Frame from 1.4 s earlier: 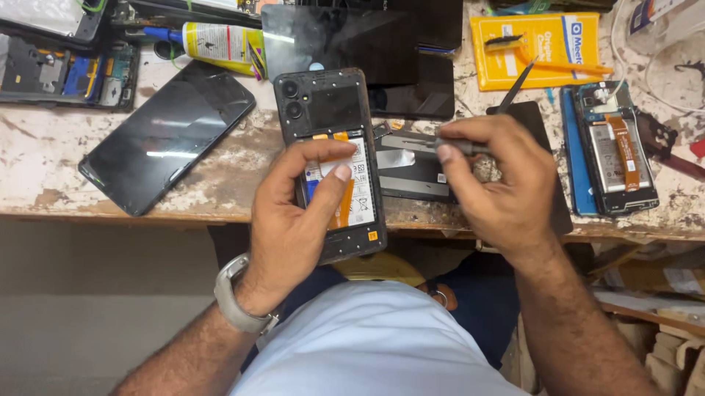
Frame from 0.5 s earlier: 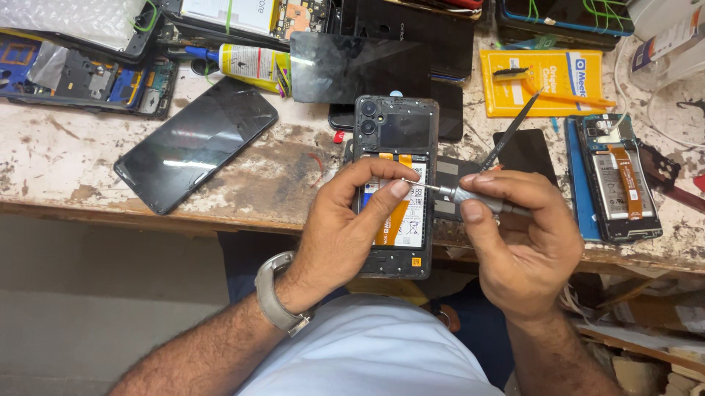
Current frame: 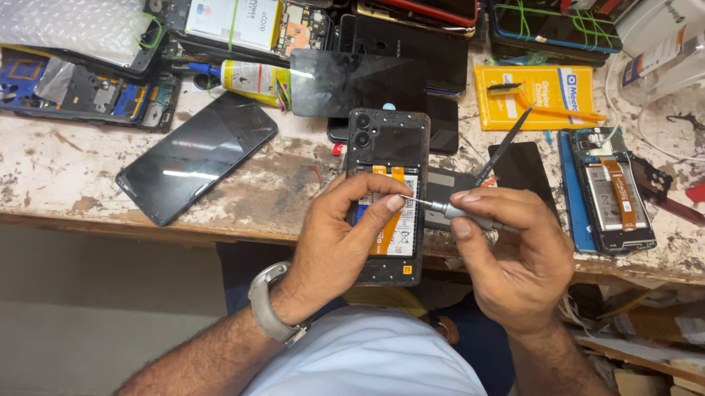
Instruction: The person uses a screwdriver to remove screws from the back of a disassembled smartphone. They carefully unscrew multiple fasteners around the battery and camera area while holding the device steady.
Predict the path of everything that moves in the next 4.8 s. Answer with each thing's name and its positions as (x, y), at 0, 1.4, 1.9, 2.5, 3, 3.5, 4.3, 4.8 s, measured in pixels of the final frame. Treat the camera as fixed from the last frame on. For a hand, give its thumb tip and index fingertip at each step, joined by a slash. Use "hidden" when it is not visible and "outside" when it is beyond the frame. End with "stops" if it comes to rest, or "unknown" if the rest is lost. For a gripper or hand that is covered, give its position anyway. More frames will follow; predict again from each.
opened smartphone with exposed battery and orange flex cable: (387, 198) (349, 172) (372, 213) (378, 221) (378, 222) (378, 221) (377, 216) (374, 214)
silver precision screwdriver: (463, 213) (507, 183) (433, 175) (436, 168) (435, 171) (428, 169) (429, 168) (425, 154)
left hand: (397, 201)/(403, 196) (348, 201)/(351, 132) (363, 214)/(320, 125) (371, 215)/(338, 133) (369, 216)/(339, 136) (373, 217)/(341, 130) (370, 224)/(338, 138) (368, 219)/(329, 129)
right hand: (458, 220)/(473, 202) (505, 191)/(536, 174) (432, 189)/(442, 164) (433, 177)/(443, 155) (429, 179)/(439, 157) (424, 181)/(431, 158) (444, 196)/(445, 163) (441, 159)/(475, 156)

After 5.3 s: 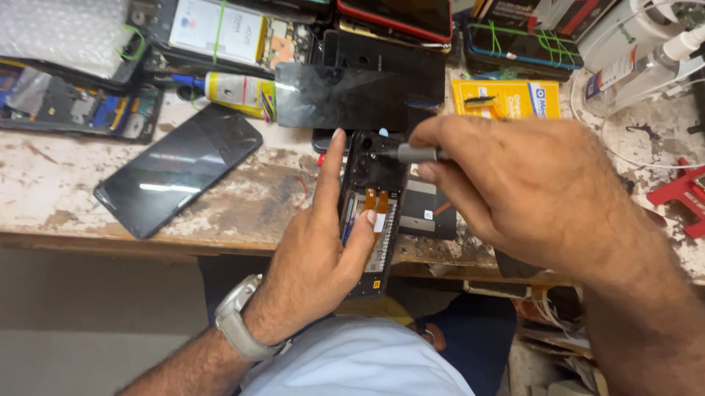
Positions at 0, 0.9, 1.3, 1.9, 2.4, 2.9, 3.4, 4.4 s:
opened smartphone with exposed battery and orange flex cable: (372, 212) (260, 185) (234, 191) (238, 209) (265, 225) (305, 241) (314, 236) (319, 257)
silver precision screwdriver: (419, 153) (470, 122) (482, 115) stops
flat metal pry blade: hidden (356, 194) (334, 192) (278, 162) (232, 171) stops
small SIM tray with white card: hidden (358, 170) (358, 170) (350, 169) (367, 160) (369, 178) (388, 170) (435, 151)
left hand: (366, 217)/(328, 127) (248, 183)/(190, 126) (224, 194)/(156, 136) (225, 208)/(166, 147) (244, 202)/(267, 145) (288, 228)/(284, 159) (300, 238)/(274, 163) (308, 230)/(341, 196)
right hand: (408, 169)/(413, 137) (445, 143)/(451, 131) (359, 196)/(372, 183) (347, 175)/(346, 160) (362, 162)/(366, 155) (373, 179)/(374, 166) (369, 179)/(382, 169) (411, 160)/(434, 125)

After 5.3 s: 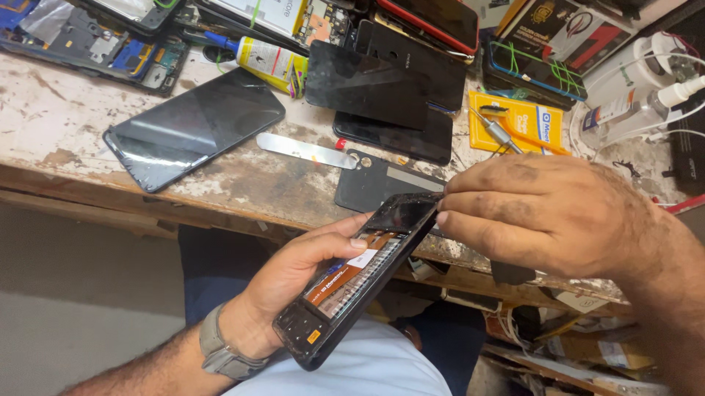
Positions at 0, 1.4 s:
opened smartphone with exposed battery and orange flex cable: (358, 275) (302, 227)
left hand: (358, 243)/(394, 217) (292, 206)/(300, 151)
right hand: (477, 236)/(448, 215) (422, 231)/(435, 168)

